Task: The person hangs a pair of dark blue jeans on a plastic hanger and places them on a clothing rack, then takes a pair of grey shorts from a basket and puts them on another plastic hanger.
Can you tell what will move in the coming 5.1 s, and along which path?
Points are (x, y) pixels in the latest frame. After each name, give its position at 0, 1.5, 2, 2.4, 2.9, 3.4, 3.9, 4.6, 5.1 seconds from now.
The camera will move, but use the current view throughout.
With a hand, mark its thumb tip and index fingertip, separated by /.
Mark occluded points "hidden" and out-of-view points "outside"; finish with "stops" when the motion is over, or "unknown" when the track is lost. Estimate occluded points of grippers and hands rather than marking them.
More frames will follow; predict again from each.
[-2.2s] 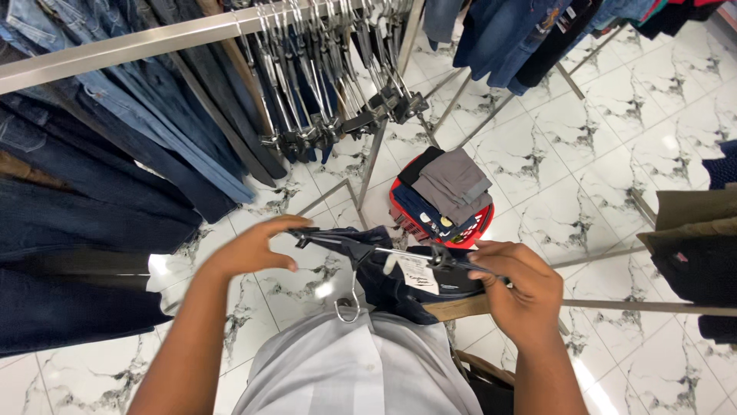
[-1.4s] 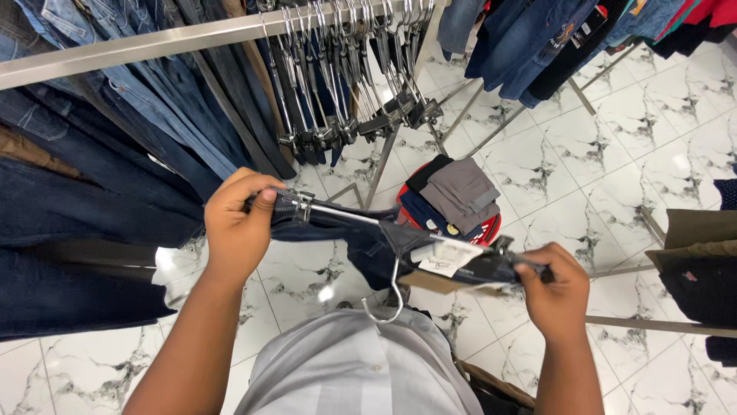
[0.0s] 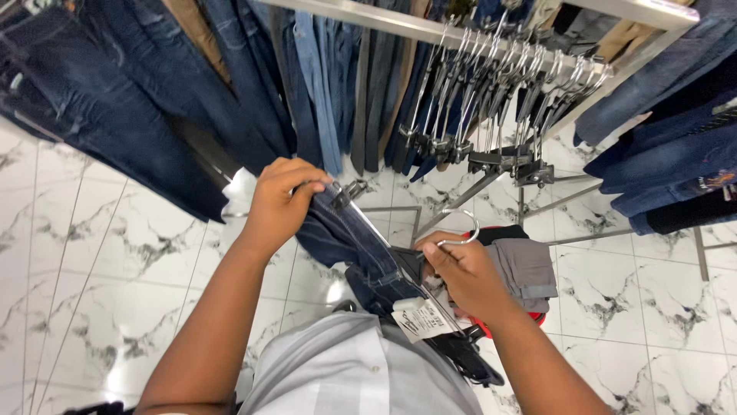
dark blue jeans: (366, 263) (240, 328) (122, 282) (114, 179) (86, 70) (91, 50) (87, 52) (129, 88) (128, 91)
black clip hanger with metal hook: (405, 263) (212, 290) (56, 226) (48, 118) outside outside outside outside outside
left hand: (325, 180)/(328, 181) (220, 303)/(226, 295) (44, 278)/(53, 263) (50, 176)/(39, 165) outside (18, 12)/(16, 12) (3, 10)/(4, 13) outside (19, 114)/(17, 123)
right hand: (428, 242)/(414, 262) (216, 257)/(210, 263) (195, 172)/(196, 161) (183, 92)/(177, 83) (183, 32)/(203, 33) (154, 11)/outside outside (171, 21)/(178, 17) (191, 48)/(203, 38)

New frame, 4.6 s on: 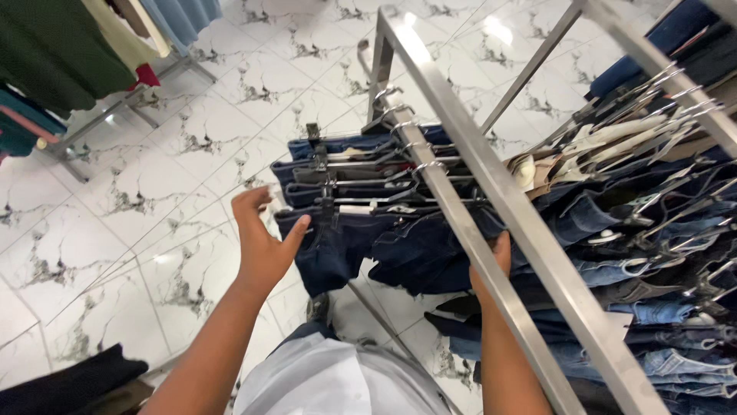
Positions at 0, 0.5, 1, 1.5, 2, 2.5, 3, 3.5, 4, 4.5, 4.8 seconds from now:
dark blue jeans: (386, 244) (382, 248) (377, 253) (387, 258) (390, 261) (395, 247) (387, 250) (391, 261) (383, 271) (363, 262) (360, 270)
left hand: (306, 218)/(267, 191) (296, 222)/(289, 226) (291, 236)/(289, 245) (291, 251)/(285, 259) (296, 272)/(296, 273) (313, 253)/(319, 249) (300, 248)/(313, 245) (310, 284)/(309, 283) (310, 312)/(311, 309) (279, 301)/(296, 290) (301, 334)/(308, 349)
right hand: (476, 236)/(485, 229) (464, 239)/(482, 235) (470, 257)/(480, 241) (473, 278)/(475, 281) (482, 297)/(489, 305) (379, 262)/(380, 251) (376, 266)/(384, 257) (378, 290)/(377, 285) (382, 311)/(380, 295) (382, 307)/(375, 304) (360, 348)/(366, 336)

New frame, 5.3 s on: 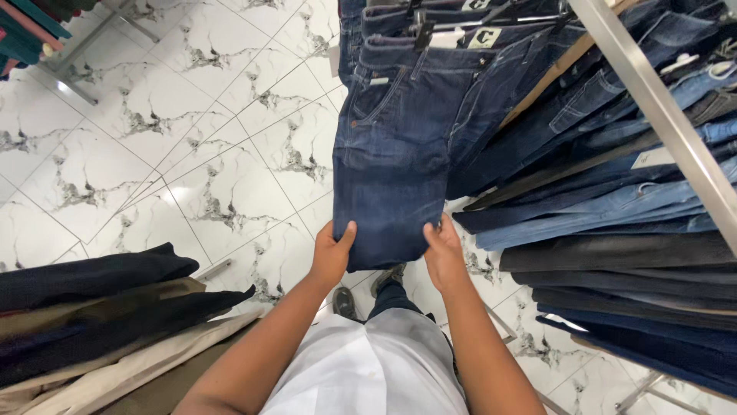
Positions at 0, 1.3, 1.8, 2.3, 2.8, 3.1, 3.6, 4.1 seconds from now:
dark blue jeans: (415, 144) (409, 151) (404, 147) (401, 146) (462, 95) (459, 85) (451, 102) (462, 129)
left hand: (354, 220)/(360, 223) (356, 243)/(364, 245) (349, 250)/(354, 247) (329, 249)/(313, 239) (400, 113)/(378, 96) (436, 91)/(395, 57) (433, 89)/(387, 42) (464, 158)/(428, 162)
right hand: (425, 221)/(425, 208) (394, 278)/(418, 249) (408, 258)/(408, 249) (398, 280)/(401, 274) (478, 205)/(470, 199) (524, 127)/(527, 116) (516, 135)/(515, 127) (546, 152)/(542, 142)

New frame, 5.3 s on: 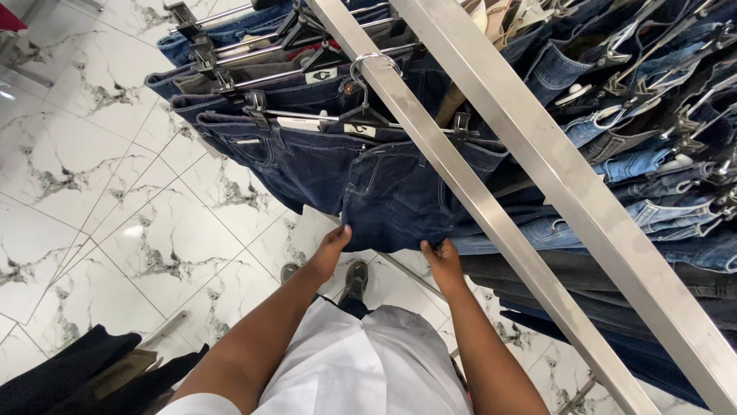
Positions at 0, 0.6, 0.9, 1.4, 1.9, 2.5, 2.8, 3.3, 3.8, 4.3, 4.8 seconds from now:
dark blue jeans: (368, 184) (388, 186) (390, 184) (382, 208) (378, 220) (368, 230) (375, 224) (395, 193) (355, 180) (322, 169) (307, 157)
black clip hanger with metal hook: (363, 114) (363, 114) (363, 114) (363, 114) (363, 114) (363, 114) (363, 114) (363, 114) (366, 98) (342, 97) (331, 83)
left hand: (353, 219)/(355, 218) (370, 244)/(367, 259) (367, 241)/(356, 260) (339, 283)/(346, 271) (325, 292)/(329, 287) (320, 311)/(332, 288) (331, 292)/(338, 289) (247, 217)/(243, 208) (296, 144)/(287, 122) (280, 139)/(277, 125) (248, 119)/(249, 108)
right hand: (425, 238)/(426, 226) (458, 244)/(451, 241) (433, 275)/(437, 273) (409, 327)/(414, 322) (395, 339)/(394, 341) (394, 353)/(389, 341) (400, 338)/(397, 339) (426, 335)/(428, 332) (431, 222)/(427, 204) (350, 77)/(339, 70) (357, 79)/(352, 66)

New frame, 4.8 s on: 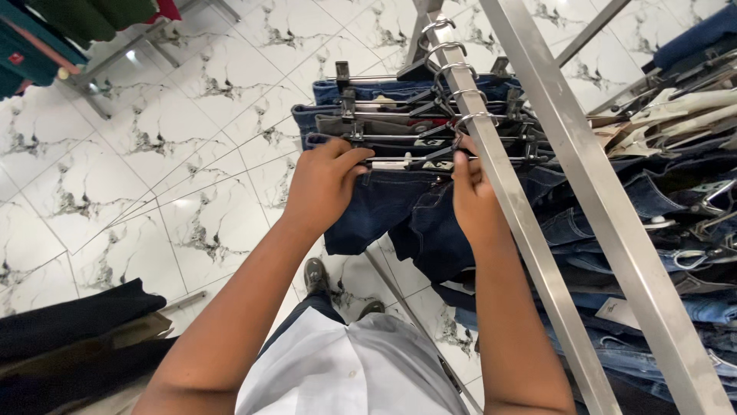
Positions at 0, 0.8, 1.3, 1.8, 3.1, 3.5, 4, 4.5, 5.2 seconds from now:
dark blue jeans: (397, 207) (428, 212) (428, 206) (404, 209) (392, 203) (398, 207) (427, 229) (409, 216) (410, 203)
black clip hanger with metal hook: (440, 154) (454, 162) stops
left hand: (366, 165)/(370, 157) (402, 219)/(411, 206) (343, 189)/(329, 185) (312, 224)/(324, 237) (303, 206)/(322, 204) (295, 211)/(307, 215) (344, 232)/(345, 228) (332, 222)/(333, 224) (314, 209)/(312, 212)
right hand: (461, 156)/(458, 143) (472, 209)/(470, 211) (448, 221)/(441, 215) (386, 216)/(380, 214) (331, 252)/(323, 252) (369, 249)/(375, 238) (416, 270)/(429, 269) (376, 287)/(382, 288) (476, 211)/(498, 197)

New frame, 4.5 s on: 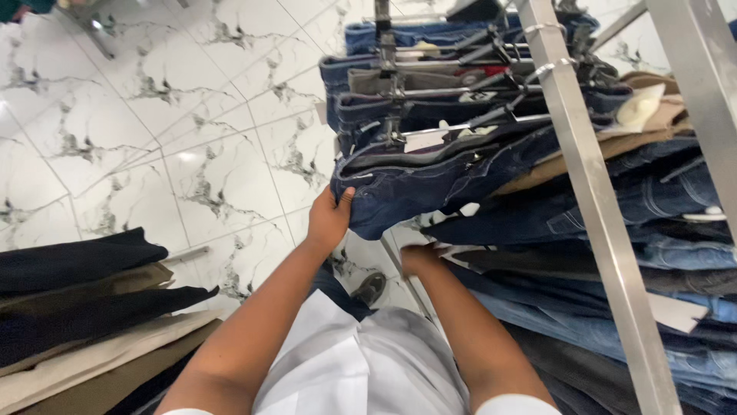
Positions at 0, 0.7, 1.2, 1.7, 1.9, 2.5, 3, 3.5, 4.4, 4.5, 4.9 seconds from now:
dark blue jeans: (432, 184) (432, 171) (437, 183) (442, 194) (443, 192) (439, 198) (458, 188) (448, 186) (432, 178) (430, 176) (415, 169)
left hand: (349, 185)/(349, 186) (330, 168)/(328, 172) (328, 165)/(314, 167) (465, 244)/(463, 240) (490, 278)/(492, 297) (468, 220)/(463, 206) (407, 154)/(400, 131) (385, 174)/(370, 150) (382, 180)/(376, 168) (382, 176)/(374, 174) (381, 154)/(364, 166)
right hand: (387, 257)/(393, 259) (502, 186)/(527, 173) (526, 222)/(530, 205) (559, 251)/(561, 242) (559, 256)/(565, 249) (563, 253)/(575, 251) (556, 204)/(574, 203) (505, 173)/(526, 168) (388, 152)/(396, 123) (386, 151)/(396, 122) (385, 139)/(393, 113)

